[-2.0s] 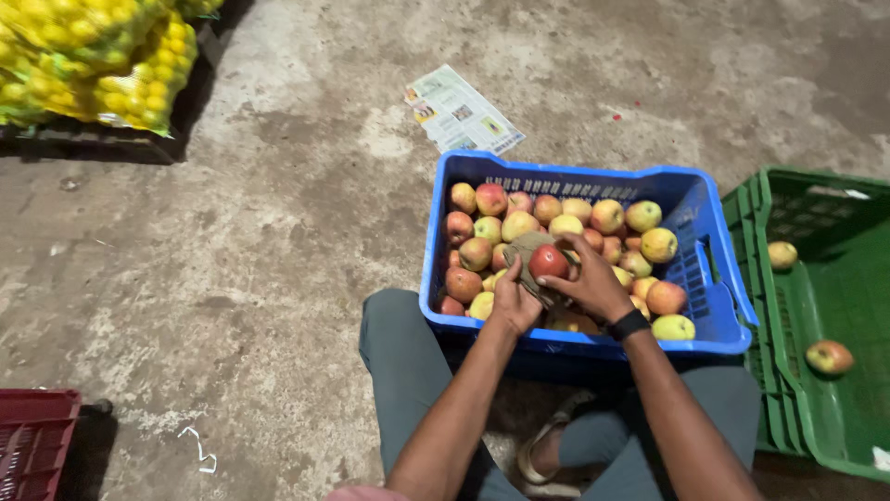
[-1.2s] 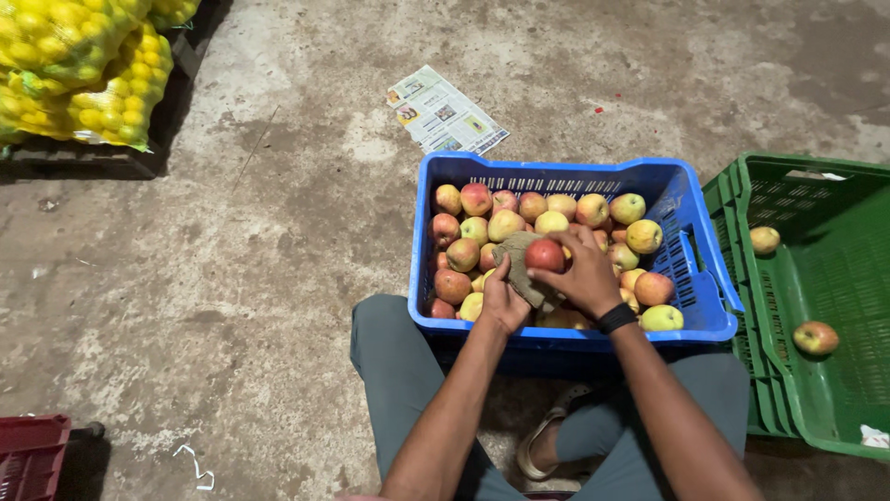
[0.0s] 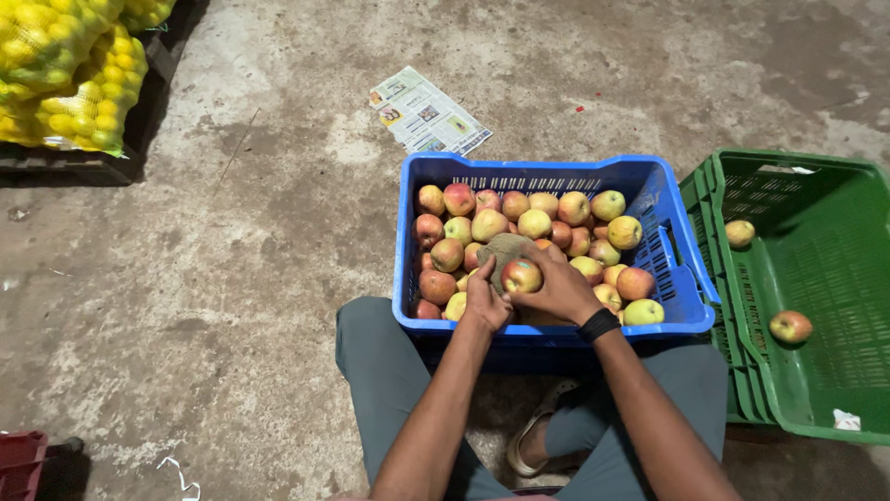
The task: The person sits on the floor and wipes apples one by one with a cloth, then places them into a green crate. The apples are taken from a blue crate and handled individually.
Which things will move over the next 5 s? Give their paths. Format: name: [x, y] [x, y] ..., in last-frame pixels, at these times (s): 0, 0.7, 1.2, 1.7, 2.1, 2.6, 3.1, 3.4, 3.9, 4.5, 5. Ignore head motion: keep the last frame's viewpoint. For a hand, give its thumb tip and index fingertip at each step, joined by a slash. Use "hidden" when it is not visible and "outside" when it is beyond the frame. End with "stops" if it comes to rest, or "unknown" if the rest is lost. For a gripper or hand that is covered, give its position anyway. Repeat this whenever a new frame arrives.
red apple: [521, 277] [523, 278] [523, 286] [520, 276] [518, 270] [517, 274] [523, 293] [565, 301] [802, 318] [789, 292] [776, 266]
right hand: [515, 299]/[524, 248] [515, 294]/[529, 256] [516, 307]/[520, 272] [511, 295]/[518, 255] [508, 292]/[515, 249] [511, 290]/[522, 254] [520, 315]/[526, 265] [552, 325]/[556, 283] [770, 306]/[813, 311] [691, 256]/[708, 246] [528, 237]/[530, 208]

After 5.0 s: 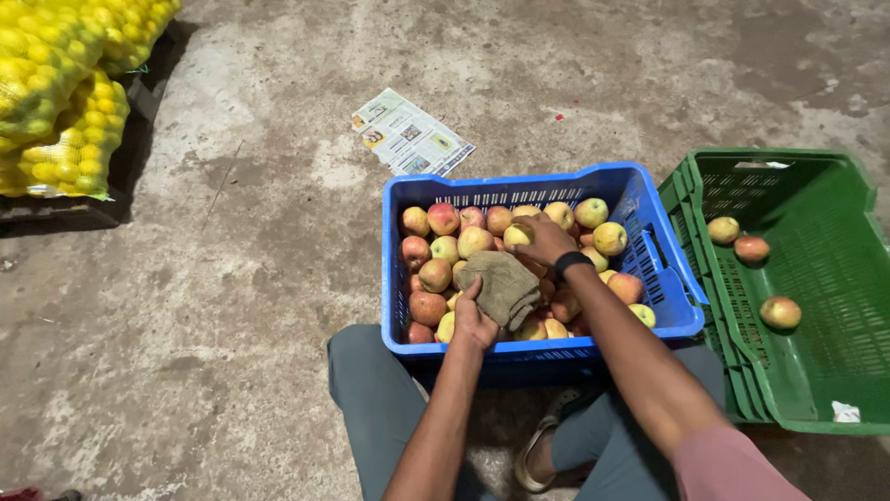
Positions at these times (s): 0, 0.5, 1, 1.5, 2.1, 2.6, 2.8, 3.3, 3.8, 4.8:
yellow and orange apple: [519, 238] [522, 238] [499, 298] [496, 282] [503, 298] [503, 295] [505, 288] [508, 299] [511, 307] [513, 297]
grey-brown cloth: [501, 285] [496, 287] [486, 283] [482, 290] [495, 278] [494, 279] [493, 284] stops
right hand: [513, 251]/[513, 221] [533, 228]/[526, 222] [496, 317]/[503, 280] [494, 302]/[501, 258] [493, 310]/[493, 276] [493, 310]/[501, 275] [499, 295]/[511, 264] [500, 299]/[508, 276] [501, 319]/[506, 285] [501, 311]/[509, 273]

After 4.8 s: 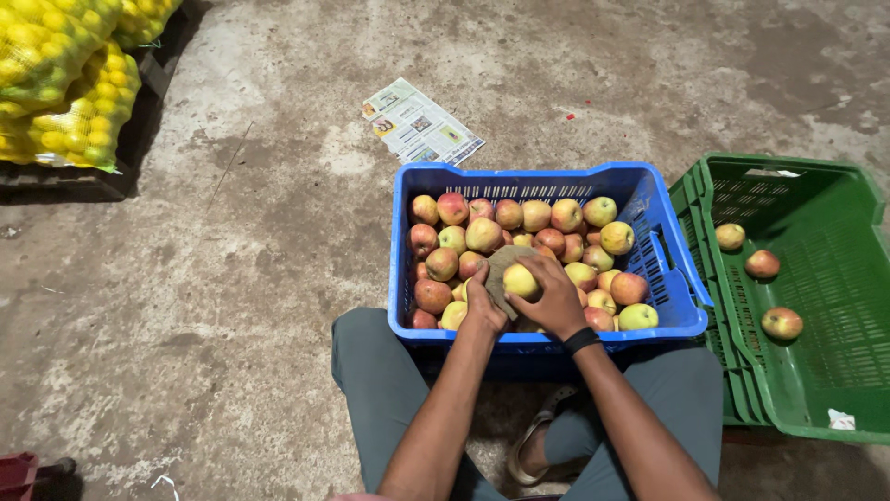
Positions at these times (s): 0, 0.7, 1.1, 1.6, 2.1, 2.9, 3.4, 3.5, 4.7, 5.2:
yellow and orange apple: [521, 281] [518, 294] [519, 277] [522, 277] [524, 273] [522, 272] [533, 262] [525, 279] [516, 280] [525, 275]
right hand: [509, 295]/[518, 258] [510, 304]/[511, 271] [509, 295]/[524, 257] [510, 293]/[527, 252] [513, 292]/[533, 253] [510, 296]/[523, 256] [520, 287]/[541, 260] [517, 281]/[529, 254] [506, 298]/[509, 256] [509, 289]/[519, 250]

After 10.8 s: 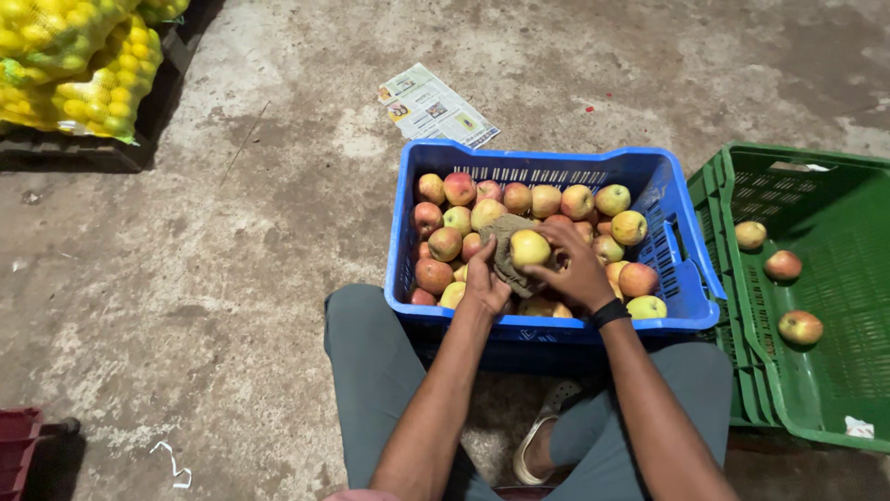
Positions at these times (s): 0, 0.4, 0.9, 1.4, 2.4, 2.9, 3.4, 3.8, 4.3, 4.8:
right hand: [526, 269]/[535, 228] [521, 259]/[539, 216] [525, 262]/[533, 216] [526, 263]/[527, 217] [525, 266]/[533, 199] [519, 270]/[528, 203] [520, 268]/[523, 200] [524, 270]/[515, 214] [524, 275]/[534, 226] [523, 277]/[523, 234]

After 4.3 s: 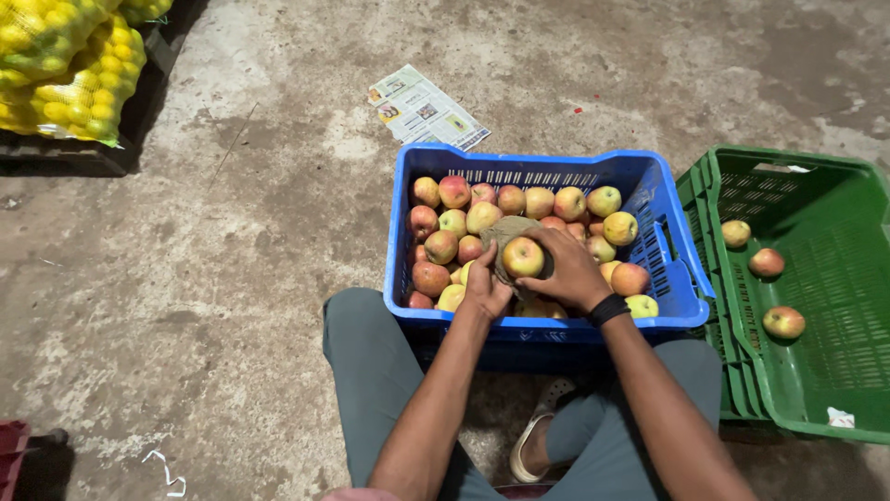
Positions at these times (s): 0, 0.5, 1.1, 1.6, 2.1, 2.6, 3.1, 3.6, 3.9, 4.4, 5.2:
yellow and orange apple: [523, 257] [524, 263] [526, 252] [533, 269] [528, 266] [522, 261] [534, 250] [740, 246] [763, 340] [775, 355] [802, 390]
yellow apple: [620, 228] [620, 228] [620, 228] [620, 228] [620, 228] [620, 228] [620, 228] [620, 228] [620, 228] [620, 228] [557, 263]
grey-brown cloth: [506, 248] [506, 248] [506, 252] [508, 249] [507, 249] [504, 254] [509, 260] [518, 266] stops
right hand: [520, 279]/[529, 230] [519, 280]/[518, 238] [518, 277]/[521, 234] [521, 288]/[539, 247] [520, 287]/[532, 249] [523, 284]/[523, 243] [521, 268]/[535, 230] [709, 261]/[750, 249] [740, 331]/[762, 326] [653, 238]/[658, 221] [550, 281]/[549, 242]

